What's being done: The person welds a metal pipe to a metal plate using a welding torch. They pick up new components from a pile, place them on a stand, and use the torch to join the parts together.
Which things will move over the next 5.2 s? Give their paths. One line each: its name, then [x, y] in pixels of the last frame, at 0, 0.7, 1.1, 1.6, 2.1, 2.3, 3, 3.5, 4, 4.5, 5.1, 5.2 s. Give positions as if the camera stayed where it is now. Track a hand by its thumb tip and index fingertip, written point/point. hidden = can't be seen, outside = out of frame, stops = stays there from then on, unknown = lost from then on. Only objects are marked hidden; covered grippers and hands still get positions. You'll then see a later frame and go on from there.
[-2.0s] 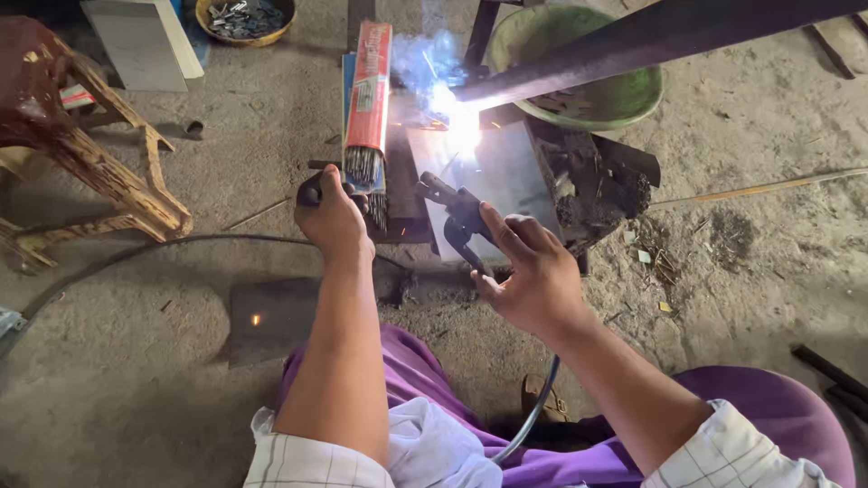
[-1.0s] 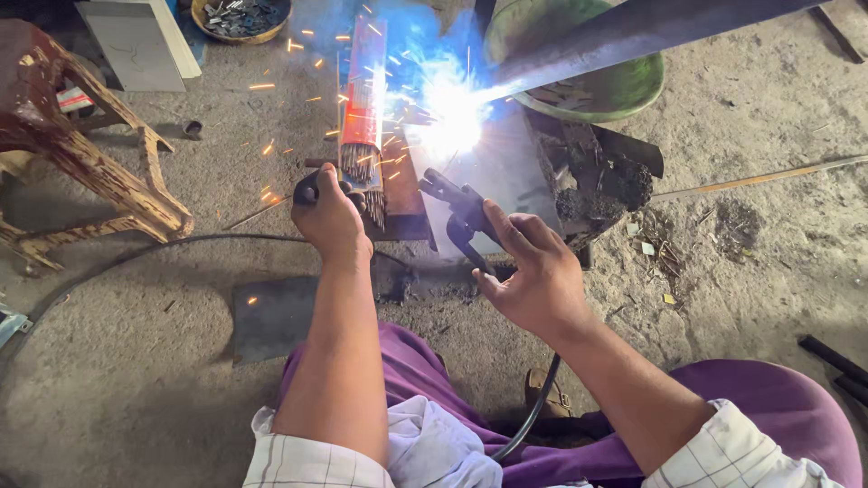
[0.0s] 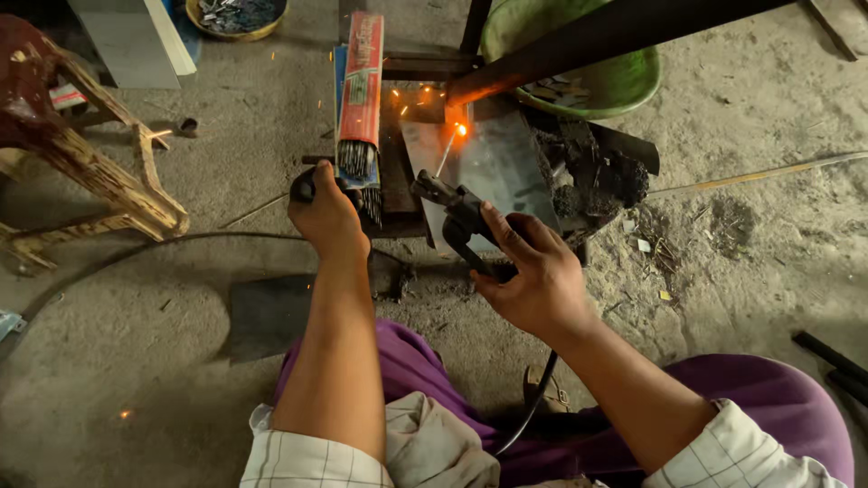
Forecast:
black welding electrode holder: [468, 216] [488, 207] [532, 192] [490, 214] [483, 222] [487, 218] [540, 197] [485, 231] [479, 226] [495, 216] [487, 225] [487, 225]
right hand: [478, 277]/[486, 202] [483, 270]/[509, 191] [496, 258]/[554, 184] [486, 279]/[507, 202] [487, 280]/[505, 208] [487, 280]/[508, 204] [501, 256]/[565, 183] [487, 282]/[505, 215] [485, 284]/[501, 214] [486, 278]/[517, 205] [487, 285]/[508, 213] [487, 283]/[508, 210]

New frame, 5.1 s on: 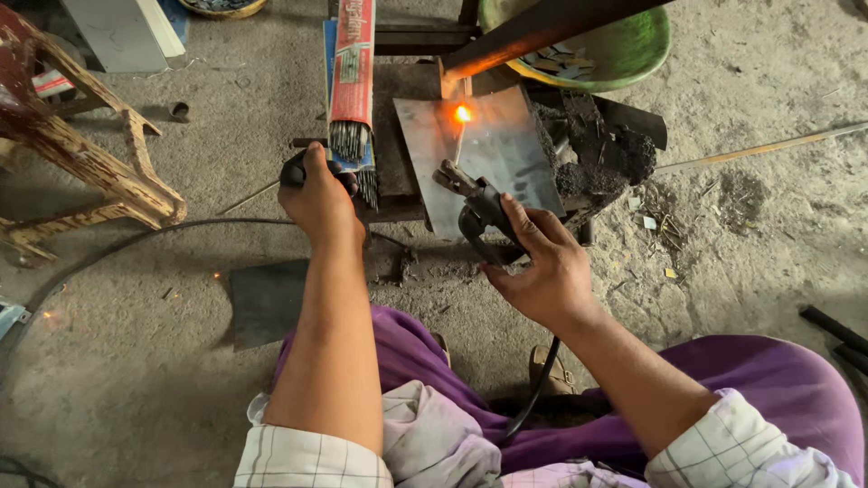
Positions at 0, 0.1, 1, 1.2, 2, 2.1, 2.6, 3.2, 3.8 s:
black welding electrode holder: [486, 206] [486, 206] [594, 177] [502, 222] [611, 181] [616, 192] [495, 237] [521, 213] [475, 222]
right hand: [487, 267]/[508, 193] [487, 266]/[508, 190] [541, 231]/[585, 189] [502, 265]/[531, 202] [582, 195]/[589, 190] [605, 184]/[598, 198] [506, 267]/[520, 216] [510, 258]/[536, 211] [488, 273]/[501, 206]

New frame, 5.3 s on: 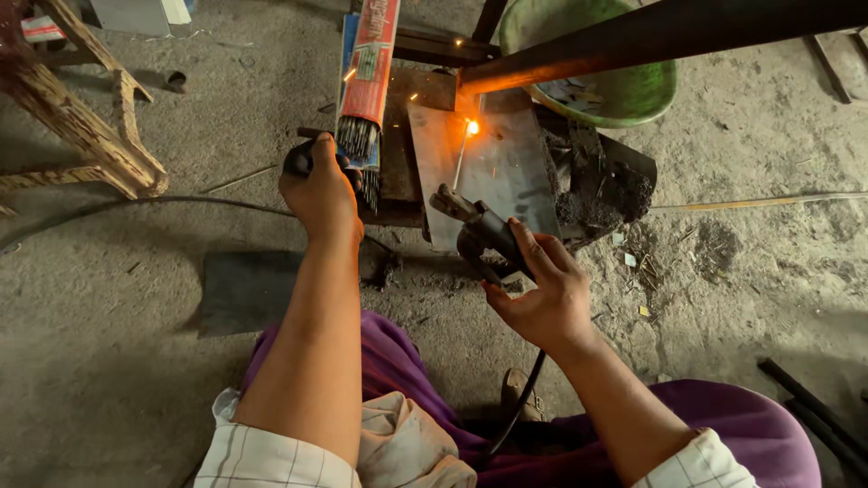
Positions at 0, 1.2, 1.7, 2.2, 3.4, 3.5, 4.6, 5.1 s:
black welding electrode holder: [488, 232] [496, 235] [532, 228] [695, 186] [655, 165] stops
small dark rag: [298, 160] [300, 164] [298, 161] [381, 186] [400, 211] stops
left hand: [323, 134]/[327, 147] [324, 141]/[331, 152] [325, 139]/[326, 150] [412, 186]/[399, 189] [423, 226]/[409, 220] stops
right hand: [492, 284]/[515, 218] [497, 284]/[522, 219] [517, 270]/[560, 213] [678, 194]/[675, 200] [620, 188]/[638, 160] stops

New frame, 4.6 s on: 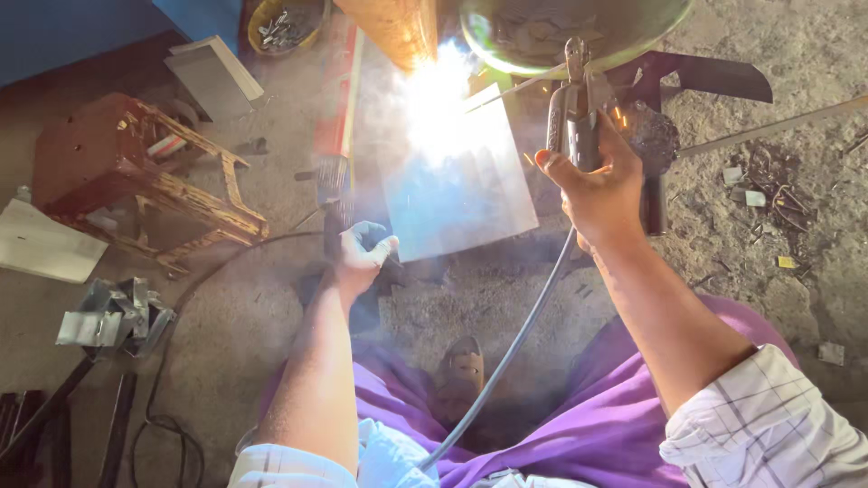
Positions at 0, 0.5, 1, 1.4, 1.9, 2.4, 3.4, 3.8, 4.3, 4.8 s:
black welding electrode holder: [576, 115] [577, 116] [585, 114] [581, 119] [645, 137] [713, 139] [584, 151] [564, 157] [560, 153] [550, 157]
long dark metal pipe: [393, 24] [393, 24] [393, 24] [393, 24] [393, 24] outside [211, 172] [235, 199] stops
gray metal plate with bracket: [453, 174] [453, 174] [453, 174] [453, 174] [453, 174] [444, 171] [445, 20] [431, 38] [440, 42] [422, 32]
small dark rag: [369, 236] [370, 235] [372, 232] [372, 235] [330, 164] [311, 172] [272, 189] [286, 213] stops
left hand: [395, 238]/[387, 236] [394, 239]/[386, 237] [396, 240]/[386, 247] [398, 238]/[383, 233] [370, 172]/[342, 145] [432, 72]/[428, 5] [244, 143]/[220, 137] [245, 177]/[242, 177] stops
right hand: [542, 155]/[563, 107] [537, 163]/[562, 111] [548, 153]/[580, 105] [545, 161]/[567, 115] [654, 117]/[642, 131] [735, 105]/[721, 116] [559, 233]/[612, 142] [540, 227]/[586, 146] [537, 221]/[580, 143] [523, 228]/[558, 177]

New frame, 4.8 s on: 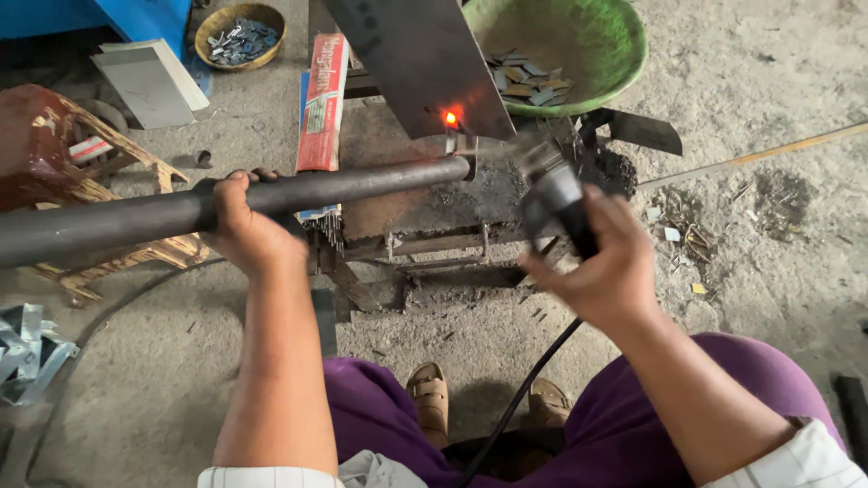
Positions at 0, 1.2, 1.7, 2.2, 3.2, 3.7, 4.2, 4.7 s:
black welding electrode holder: [556, 190] [567, 186] [574, 181] [583, 172] [578, 173] [572, 175] stops
long dark metal pipe: [233, 203] [246, 200] [246, 205] [248, 203] [254, 196] [252, 203] [253, 203] [259, 201]
gray metal plate with bracket: [423, 62] [440, 80] [440, 89] [446, 81] [457, 89] [453, 94] [454, 100] [456, 101]
left hand: [237, 179]/[229, 181] [244, 176]/[229, 177] [244, 180]/[234, 177] [244, 181]/[238, 178] [243, 178]/[245, 175] [248, 178]/[251, 174] [243, 181]/[248, 180] [243, 181]/[237, 180]
right hand: [528, 254]/[562, 208] [538, 249]/[567, 196] [543, 240]/[571, 185] [550, 236]/[576, 180] [546, 235]/[574, 184] [541, 238]/[573, 173] [541, 237]/[568, 181] [538, 241]/[569, 180]

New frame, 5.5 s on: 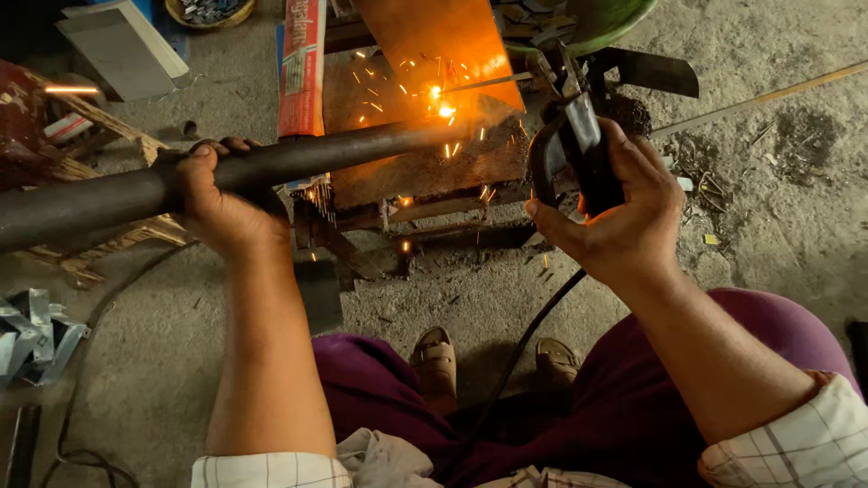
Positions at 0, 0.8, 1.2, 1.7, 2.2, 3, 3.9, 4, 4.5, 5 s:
black welding electrode holder: [578, 133] [612, 113] [575, 121] [568, 121] [573, 123] [565, 128] [555, 138] [553, 139] [550, 151] [538, 172]
long dark metal pipe: [221, 176] [221, 170] [237, 175] [238, 175] [236, 175] [218, 149] [219, 102] [221, 100] [227, 75] [235, 51]
gray metal plate with bracket: [441, 52] [443, 47] [429, 39] [462, 48] [464, 47] [453, 42] [446, 40] [448, 40] [458, 31] [451, 29]
small dark rag: [264, 199] [271, 197] [291, 205] [303, 207] [302, 202] [218, 97] [223, 56] [226, 53] [236, 31] hidden
left hand: [206, 152]/[207, 153] [224, 147]/[201, 137] [264, 151]/[224, 146] [283, 156]/[242, 146] [283, 151]/[242, 140] [286, 123]/[245, 103] [285, 73]/[245, 65] [282, 74]/[238, 58] [286, 50]/[231, 36] [294, 33]/[227, 33]
right hand: [534, 202]/[574, 131] [562, 185]/[632, 95] [543, 186]/[600, 98] [544, 186]/[595, 101] [548, 189]/[600, 103] [542, 190]/[591, 105] [533, 198]/[582, 118] [531, 200]/[580, 120] [529, 209]/[568, 132] [518, 220]/[549, 158]

